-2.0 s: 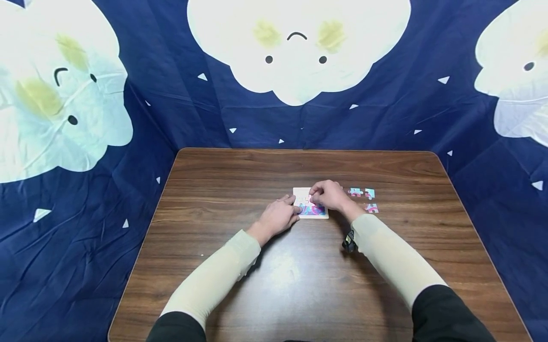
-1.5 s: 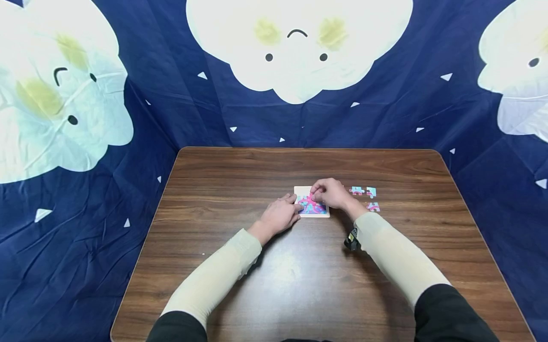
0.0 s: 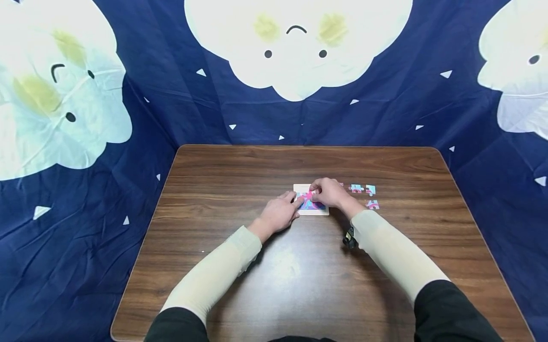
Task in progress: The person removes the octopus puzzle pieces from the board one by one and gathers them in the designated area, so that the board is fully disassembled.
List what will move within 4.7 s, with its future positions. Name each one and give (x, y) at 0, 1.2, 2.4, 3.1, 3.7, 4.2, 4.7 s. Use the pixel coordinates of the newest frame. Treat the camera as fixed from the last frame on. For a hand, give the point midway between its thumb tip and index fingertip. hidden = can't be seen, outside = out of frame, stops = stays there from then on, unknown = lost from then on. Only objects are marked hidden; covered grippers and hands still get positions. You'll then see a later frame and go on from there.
pink octopus puzzle piece: (309, 197) (335, 193) (360, 204) stops
right hand: (304, 195) (331, 190) (351, 197) (352, 194) (318, 191) (297, 195) (296, 198)

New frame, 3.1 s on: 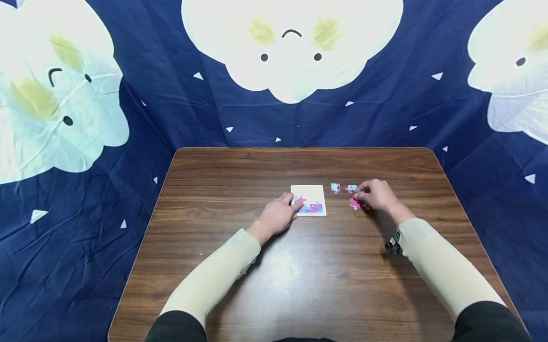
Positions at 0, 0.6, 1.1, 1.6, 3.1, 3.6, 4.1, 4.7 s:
light blue and pink edge puzzle piece: (299, 199) (299, 199) (299, 199) (299, 199) (316, 193) (337, 202) stops
right hand: (349, 194) (315, 192) (294, 196) (294, 199) (314, 192) (334, 200) stops

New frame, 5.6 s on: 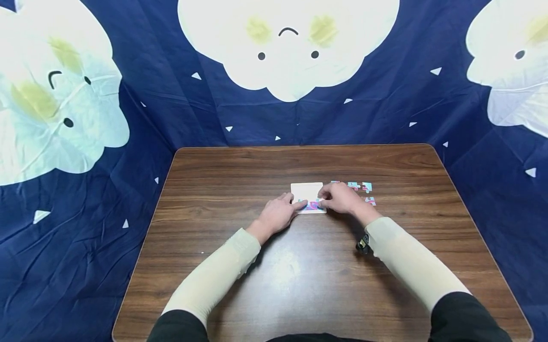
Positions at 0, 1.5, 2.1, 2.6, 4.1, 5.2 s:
purple and pink corner puzzle piece: (318, 205) (318, 205) (318, 203) (346, 205) (374, 217) (374, 218)
right hand: (312, 201) (312, 202) (312, 200) (340, 203) (370, 214) (325, 201)

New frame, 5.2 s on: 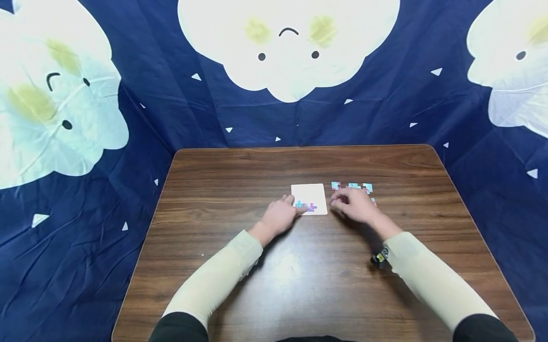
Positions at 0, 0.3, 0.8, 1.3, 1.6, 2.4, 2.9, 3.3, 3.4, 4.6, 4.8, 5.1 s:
blue and purple edge puzzle piece: (310, 207) (309, 207) (309, 208) (309, 208) (309, 207) (336, 204) (355, 218) (359, 220) (359, 220) (358, 221) hidden hidden
right hand: (326, 202) (307, 205) (305, 207) (304, 208) (306, 207) (334, 203) (354, 215) (357, 217) (357, 217) (314, 202) (301, 203) (294, 206)

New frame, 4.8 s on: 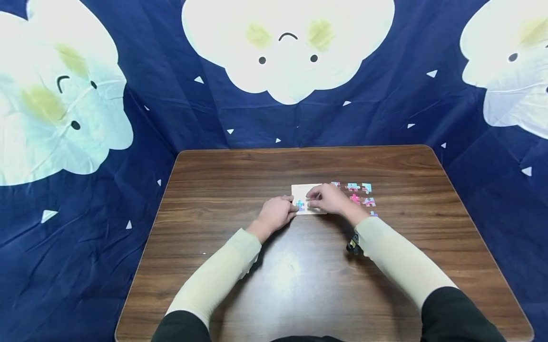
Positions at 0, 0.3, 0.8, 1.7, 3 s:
blue corner puzzle piece: (301, 205) (300, 206) (299, 206) (306, 202) (341, 217)
right hand: (301, 202) (294, 205) (293, 206) (302, 199) (335, 213)

